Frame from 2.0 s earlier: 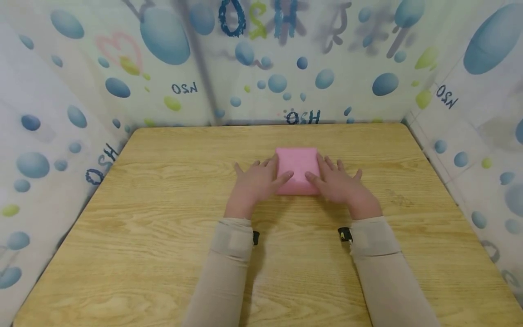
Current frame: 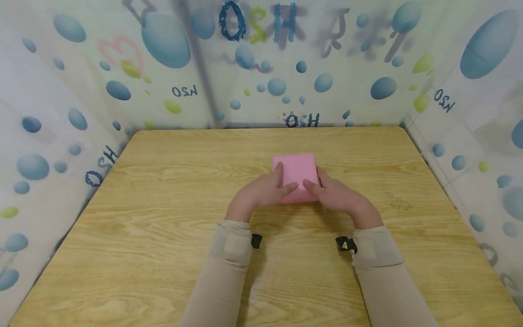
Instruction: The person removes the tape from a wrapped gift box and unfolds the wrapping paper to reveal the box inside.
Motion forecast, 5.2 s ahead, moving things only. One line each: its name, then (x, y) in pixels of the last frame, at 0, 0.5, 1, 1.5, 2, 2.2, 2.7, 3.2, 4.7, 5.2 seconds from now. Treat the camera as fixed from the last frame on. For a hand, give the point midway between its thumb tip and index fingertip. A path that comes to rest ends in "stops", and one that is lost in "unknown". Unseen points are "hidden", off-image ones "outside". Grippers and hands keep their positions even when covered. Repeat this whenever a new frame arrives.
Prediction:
left hand: (285, 173) (284, 170) (294, 165) (287, 160) (271, 158) (267, 162) (272, 179) stops
right hand: (306, 172) (309, 162) (315, 156) (305, 160) (303, 170) (299, 174) (296, 174) stops

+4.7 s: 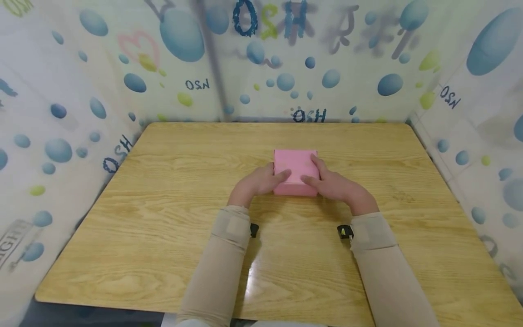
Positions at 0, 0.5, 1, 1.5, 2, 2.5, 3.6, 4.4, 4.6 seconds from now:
left hand: (279, 168) (279, 169) (281, 170) (277, 157) (278, 157) (279, 166) (274, 167) (261, 167) (254, 172)

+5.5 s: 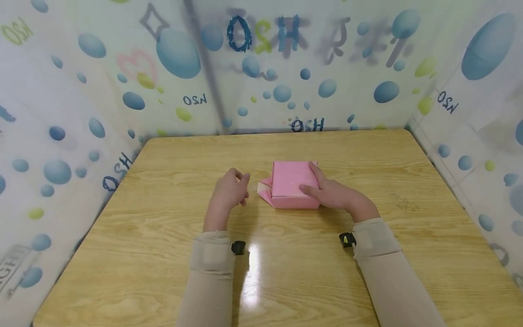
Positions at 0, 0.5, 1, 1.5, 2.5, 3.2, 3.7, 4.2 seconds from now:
left hand: (243, 178) (280, 177) (292, 185) (289, 184) (283, 180) (277, 172) (286, 178) (284, 180)

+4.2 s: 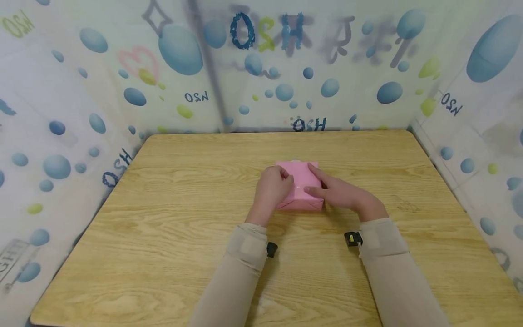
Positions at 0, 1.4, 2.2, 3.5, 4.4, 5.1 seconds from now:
left hand: (285, 179) (271, 175) (265, 175) (254, 180) (257, 185) (277, 198)

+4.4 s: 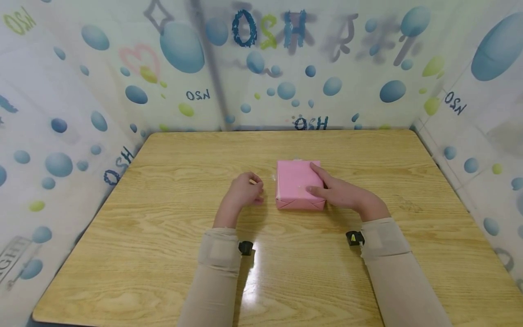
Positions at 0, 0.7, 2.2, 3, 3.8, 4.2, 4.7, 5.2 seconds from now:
left hand: (258, 184) (279, 197) (272, 172) (280, 174) (283, 181) (281, 183) (279, 185) (276, 183)

